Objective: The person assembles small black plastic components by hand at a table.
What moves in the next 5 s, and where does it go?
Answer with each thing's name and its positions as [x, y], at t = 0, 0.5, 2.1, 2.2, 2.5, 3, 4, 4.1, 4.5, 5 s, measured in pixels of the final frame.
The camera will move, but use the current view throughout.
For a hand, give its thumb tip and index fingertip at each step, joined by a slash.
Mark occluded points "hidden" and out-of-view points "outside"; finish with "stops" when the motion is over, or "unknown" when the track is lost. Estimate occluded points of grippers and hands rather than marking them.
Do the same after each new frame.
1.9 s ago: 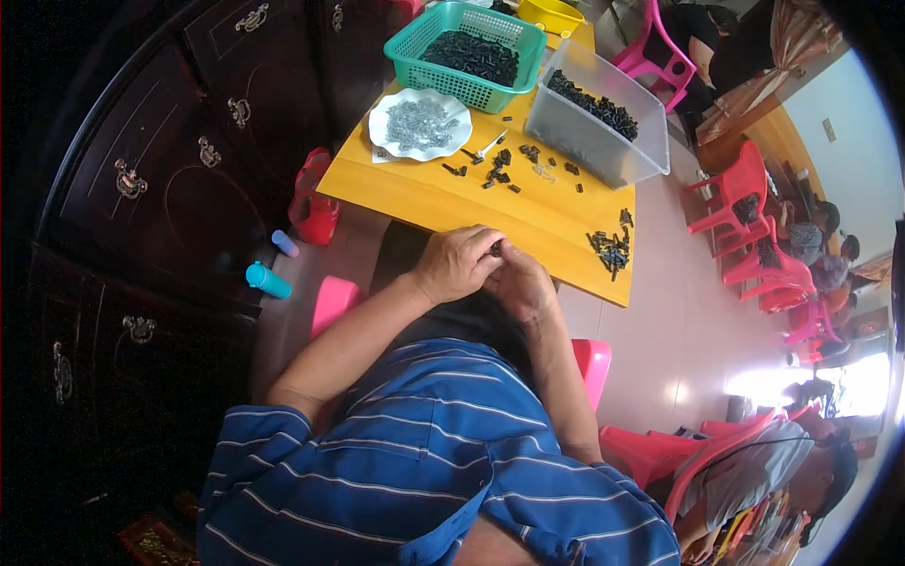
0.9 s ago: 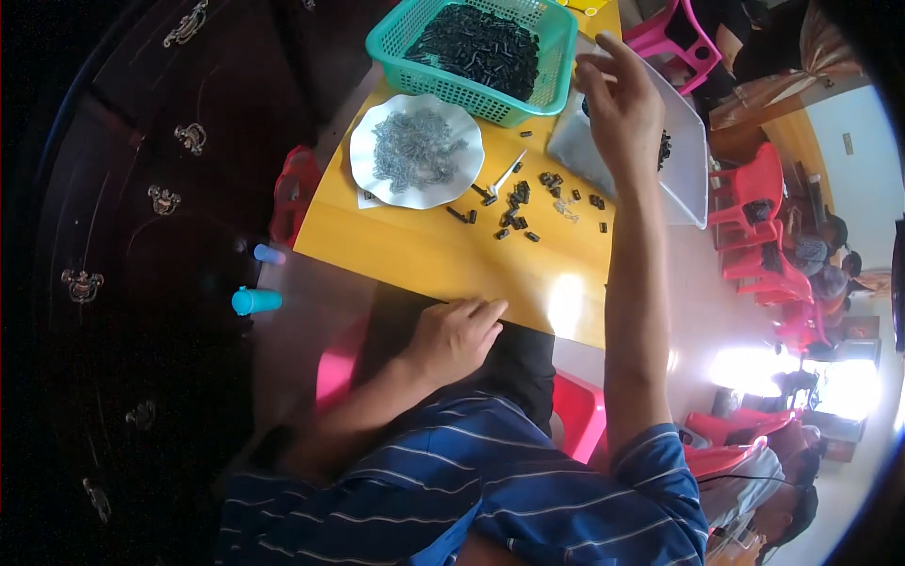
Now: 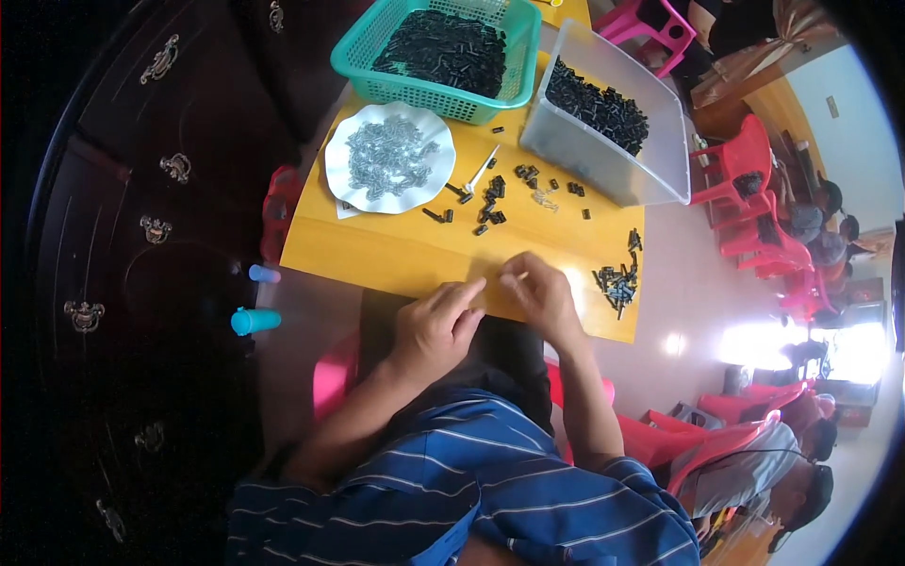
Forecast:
small black plastic housing: [500, 265] [486, 309] [460, 304] stops
left hand: [477, 311]/[481, 290] [482, 314]/[482, 305] [457, 311]/[456, 301] [457, 311]/[456, 300] [455, 311]/[454, 298] [449, 302]/[449, 294] [450, 303]/[452, 295] stops
right hand: [506, 279]/[509, 276] [507, 287]/[503, 289] [560, 223]/[565, 221] [561, 224]/[566, 222] [523, 259]/[523, 255] [470, 296]/[469, 292] [512, 265]/[520, 255] [518, 260]/[527, 254] [527, 242]/[534, 241] [532, 187]/[539, 182]

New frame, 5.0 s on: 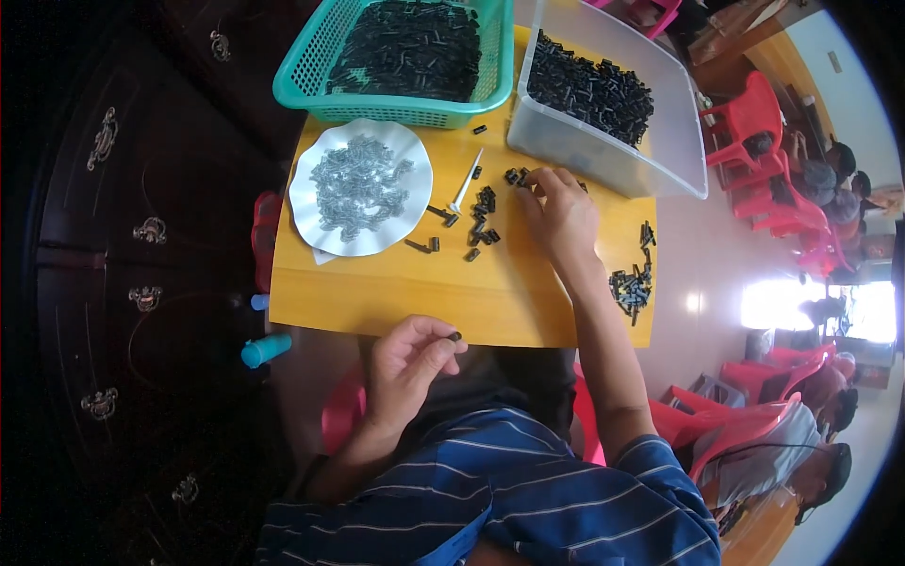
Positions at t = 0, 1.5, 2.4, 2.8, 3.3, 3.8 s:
small black plastic housing: [454, 337] [466, 341] [472, 345] [463, 340] [449, 344] hidden
left hand: [449, 343]/[450, 333] [460, 350]/[458, 333] [461, 346]/[464, 338] [462, 348]/[461, 319] stops
right hand: [525, 192]/[533, 184] [484, 343]/[485, 335] [481, 340]/[477, 338] [475, 343]/[471, 342] [458, 344]/[450, 345] [462, 346]/[446, 355]

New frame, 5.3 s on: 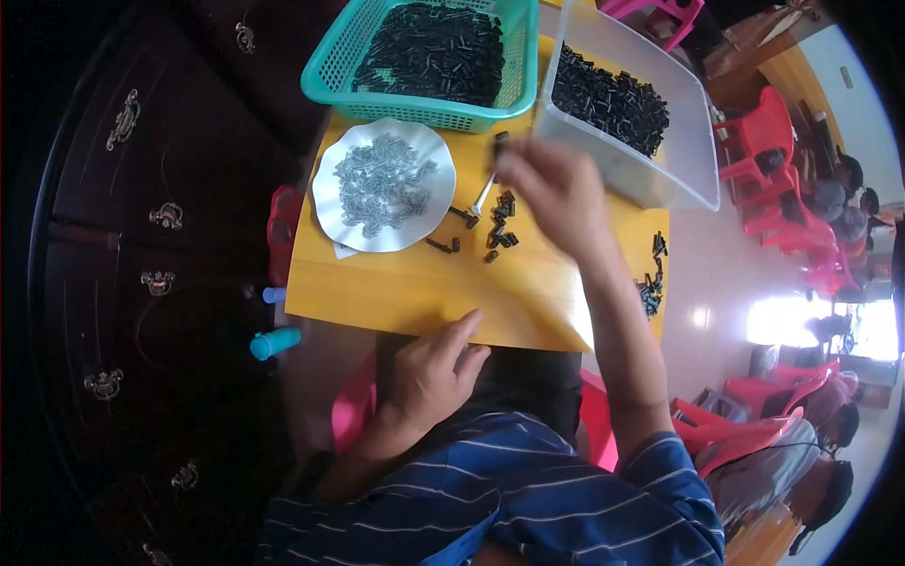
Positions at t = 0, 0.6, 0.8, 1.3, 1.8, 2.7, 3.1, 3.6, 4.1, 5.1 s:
small black plastic housing: hidden hidden hidden hidden hidden hidden hidden hidden [550, 257] [522, 321]
tiny metal spring: hidden hidden hidden hidden hidden [485, 345] [484, 345] [486, 345] [484, 345] [520, 327]
left hand: [480, 350]/[475, 312] [484, 353]/[484, 336] [484, 352]/[483, 335] [482, 351]/[483, 333] [480, 346]/[479, 333] [481, 349]/[478, 340] [480, 350]/[477, 342] [479, 348]/[477, 340] [479, 350]/[478, 341] [510, 330]/[516, 321]
right hand: [502, 162]/[500, 151] [572, 221]/[572, 213] [568, 225]/[571, 219] [562, 238]/[569, 238] [488, 336]/[489, 325] [548, 195]/[556, 189] [561, 227]/[557, 217] [534, 255]/[538, 248] [555, 258]/[555, 252] [529, 321]/[521, 315]

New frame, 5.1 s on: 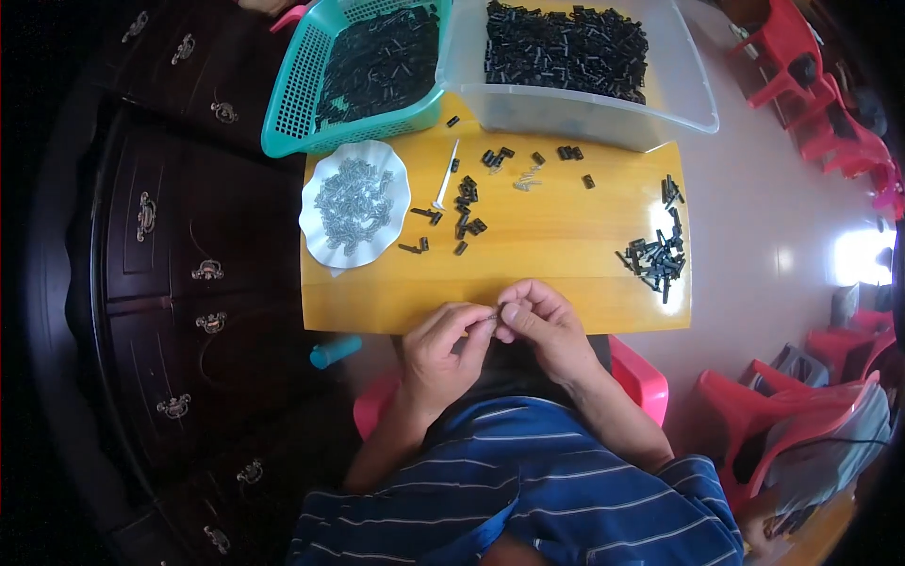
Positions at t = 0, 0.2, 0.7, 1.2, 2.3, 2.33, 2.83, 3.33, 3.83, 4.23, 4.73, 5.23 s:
small black plastic housing: [501, 310] [506, 304] [515, 291] [515, 302] [523, 281] [524, 282] [524, 288] [522, 293] [521, 294] [529, 287] stops
small black plastic insert: hidden hidden hidden hidden hidden hidden [491, 159] [491, 159] [493, 161] [503, 192] [521, 265] [520, 276]
tiny metal spring: [493, 317] [499, 314] [506, 302] [511, 311] hidden hidden hidden hidden hidden hidden hidden hidden
left hand: [486, 321]/[486, 312] [491, 319]/[492, 309] [495, 307]/[496, 299] [504, 314]/[506, 305] [513, 287]/[519, 271] [515, 286]/[521, 269] [491, 237]/[491, 223] [481, 165]/[482, 159] [484, 165]/[485, 158] [489, 199]/[491, 189] [508, 271]/[512, 248] [513, 284]/[520, 268]
right hand: [508, 309]/[501, 303] [517, 302]/[507, 297] [532, 287]/[518, 285] [526, 290]/[516, 294] [531, 285]/[529, 283] [534, 283]/[531, 281] [539, 278]/[529, 280] [534, 284]/[525, 287] [534, 283]/[525, 286] [542, 276]/[531, 280] stops

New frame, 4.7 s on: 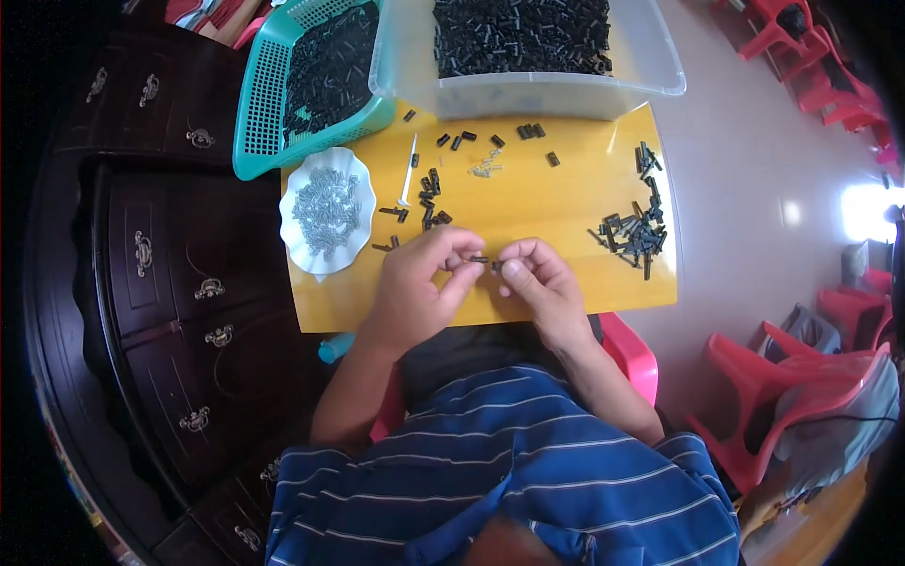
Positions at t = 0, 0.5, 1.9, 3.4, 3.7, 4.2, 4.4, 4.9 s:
small black plastic housing: [498, 266] [493, 270] [487, 277] [464, 279] stops
left hand: [472, 263]/[472, 241] [479, 276]/[482, 260] [476, 286]/[476, 276] [463, 288]/[456, 264] [462, 289]/[454, 266] [463, 290]/[457, 269] [464, 291]/[457, 270] [470, 292]/[460, 257]
right hand: [507, 262]/[502, 258] [505, 266]/[498, 263] [497, 273]/[494, 274] [478, 268]/[461, 275] stops

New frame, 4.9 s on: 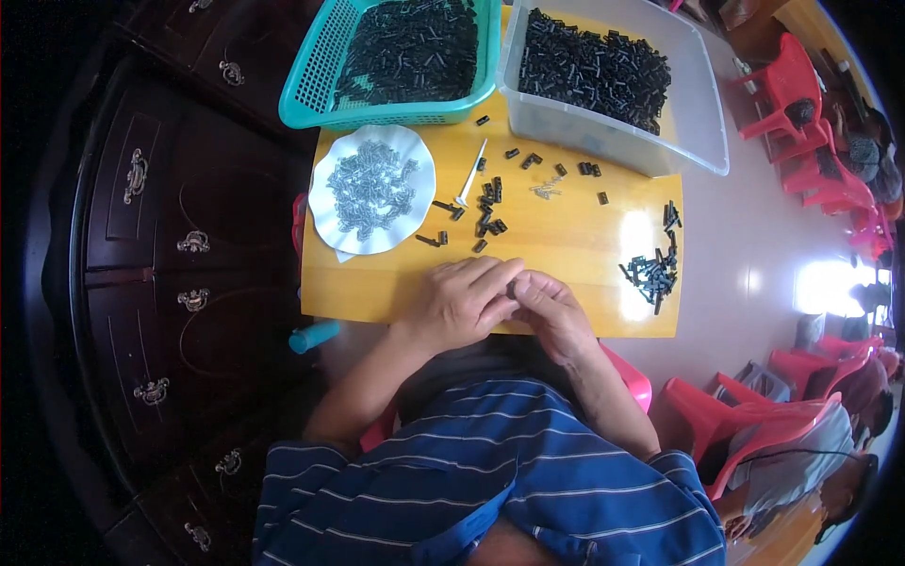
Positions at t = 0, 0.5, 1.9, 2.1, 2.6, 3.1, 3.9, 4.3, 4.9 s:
bunch of black plastic parts: [489, 212] [489, 212] [486, 218] [489, 220] [486, 219] hidden hidden hidden [532, 364]
left hand: [515, 301]/[518, 266] [485, 290]/[485, 258] [489, 278]/[472, 222] [489, 278]/[474, 225] [495, 279]/[480, 224] [501, 264]/[494, 205] [515, 289]/[526, 259] [532, 363]/[547, 344] [497, 226]/[498, 187]
right hand: [523, 279]/[505, 287] [536, 193]/[528, 192] [500, 207]/[493, 182] [500, 207]/[491, 184] [494, 214]/[486, 193] [510, 235]/[504, 203] [520, 298]/[477, 311] [515, 305]/[486, 306] [527, 333]/[519, 345]

